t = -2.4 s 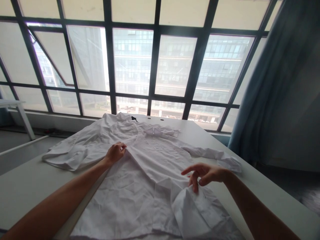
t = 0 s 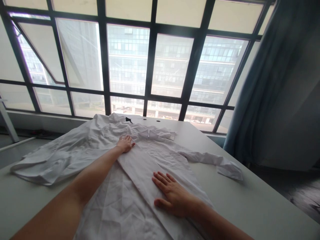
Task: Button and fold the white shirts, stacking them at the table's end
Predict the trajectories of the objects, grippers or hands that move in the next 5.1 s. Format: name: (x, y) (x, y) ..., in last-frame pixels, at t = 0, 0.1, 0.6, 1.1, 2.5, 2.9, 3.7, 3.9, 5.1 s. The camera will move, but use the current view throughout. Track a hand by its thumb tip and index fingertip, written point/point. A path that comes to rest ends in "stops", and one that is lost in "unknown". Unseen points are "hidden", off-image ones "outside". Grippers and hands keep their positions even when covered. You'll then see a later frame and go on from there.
white button-up shirt: (147, 179) (146, 180) (141, 188) (141, 183) (141, 188) (143, 183) (149, 184) (147, 184) (150, 187)
left hand: (136, 143)/(135, 139) (138, 149)/(139, 142) (128, 159)/(128, 152) (128, 159)/(128, 152) (89, 214)/(114, 195) (115, 199)/(122, 183) (114, 229)/(119, 208) (113, 229)/(117, 209) (128, 178)/(129, 165)

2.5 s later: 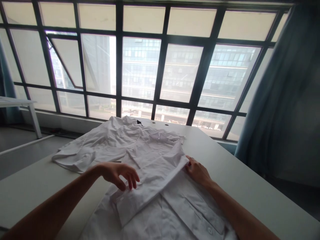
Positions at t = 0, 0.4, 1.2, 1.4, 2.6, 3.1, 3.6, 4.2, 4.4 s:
white button-up shirt: (158, 181) (158, 179) (163, 181) (161, 181) (163, 184) (166, 184) (161, 174) (156, 173) (156, 174)
left hand: (125, 192)/(139, 183) (136, 188)/(141, 176) (139, 210)/(141, 196) (137, 211)/(139, 196) (145, 173)/(145, 162) (149, 152)/(147, 150) (147, 151)/(147, 146) stops
right hand: (187, 165)/(186, 156) (190, 162)/(188, 164) (187, 151)/(187, 154) (187, 150)/(186, 150) (185, 157)/(188, 154) (202, 161)/(202, 157) (170, 145)/(170, 137) (159, 141)/(159, 143) (158, 149)/(159, 144)

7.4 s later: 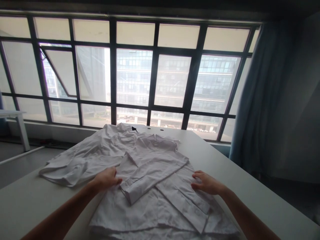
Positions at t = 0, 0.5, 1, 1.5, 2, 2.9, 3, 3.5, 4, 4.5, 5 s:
white button-up shirt: (158, 183) (159, 185) (170, 185) (163, 186) (160, 185) (168, 189) (169, 191) (164, 182) (168, 193) (164, 188) (168, 199)
left hand: (120, 180)/(117, 176) (121, 184)/(120, 183) (166, 200)/(156, 205) (152, 200)/(156, 181) (152, 207)/(157, 184) (156, 223)/(160, 194) (155, 223)/(159, 196) (153, 221)/(156, 198) (155, 216)/(155, 200) (155, 216)/(155, 198) (153, 196)/(155, 179)
right hand: (191, 185)/(191, 177) (196, 186)/(196, 172) (197, 185)/(194, 177) (182, 190)/(176, 177) (168, 193)/(166, 185) (193, 178)/(194, 175) (193, 169)/(197, 175) (182, 158)/(184, 160) (182, 159)/(186, 160) (177, 155)/(181, 155) (184, 163)/(187, 163)

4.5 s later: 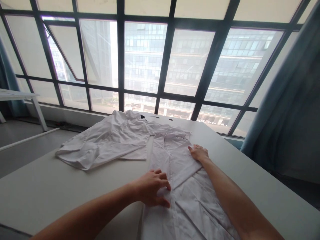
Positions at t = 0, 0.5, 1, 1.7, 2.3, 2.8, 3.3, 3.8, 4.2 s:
white button-up shirt: (176, 180) (181, 192) (176, 194) (178, 199) (176, 201) (172, 188) stops
left hand: (171, 212)/(170, 192) (167, 190)/(168, 172) (168, 188)/(167, 172) (171, 189)/(169, 173) (170, 191)/(169, 174) (178, 157)/(172, 156) (174, 152)/(174, 152) (181, 153)/(176, 151) (175, 155)/(176, 153)
right hand: (190, 147)/(193, 147) (198, 157)/(201, 157) (180, 164)/(183, 162) (204, 217)/(188, 190) (188, 202)/(182, 190) (189, 200)/(188, 190) outside/(204, 237) outside outside

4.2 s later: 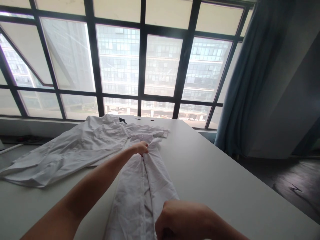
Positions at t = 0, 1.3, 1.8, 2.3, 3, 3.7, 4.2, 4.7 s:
white button-up shirt: (142, 185) (150, 165) (144, 168) (141, 170) (145, 168) stops
right hand: outside (144, 203)/(139, 193) (145, 211)/(139, 194) (145, 223)/(138, 203) (151, 140)/(149, 139) (151, 141)/(147, 141) (150, 140)/(149, 141) (152, 139)/(155, 139)

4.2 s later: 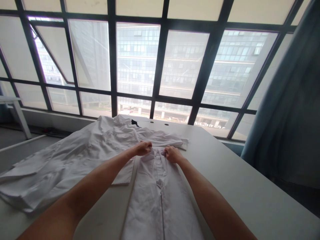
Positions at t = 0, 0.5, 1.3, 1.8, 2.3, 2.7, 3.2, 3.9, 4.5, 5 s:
white button-up shirt: (159, 190) (159, 192) (159, 186) (159, 200) (162, 227) outside (158, 204) (157, 204) (154, 203) (153, 206)
left hand: (148, 150)/(151, 150) (149, 149)/(145, 148) (150, 137)/(148, 136) (142, 162)/(146, 158) outside/(146, 230) outside (149, 165)/(141, 168) (147, 167)/(148, 156) (149, 195)/(146, 175) outside/(160, 209)
right hand: (166, 153)/(165, 154) (169, 152)/(173, 153) (172, 141)/(173, 141) (183, 173)/(178, 164) outside/(181, 221) outside (176, 174)/(179, 173) (176, 177)/(177, 166) (158, 213)/(162, 190) (159, 219)/(164, 194)

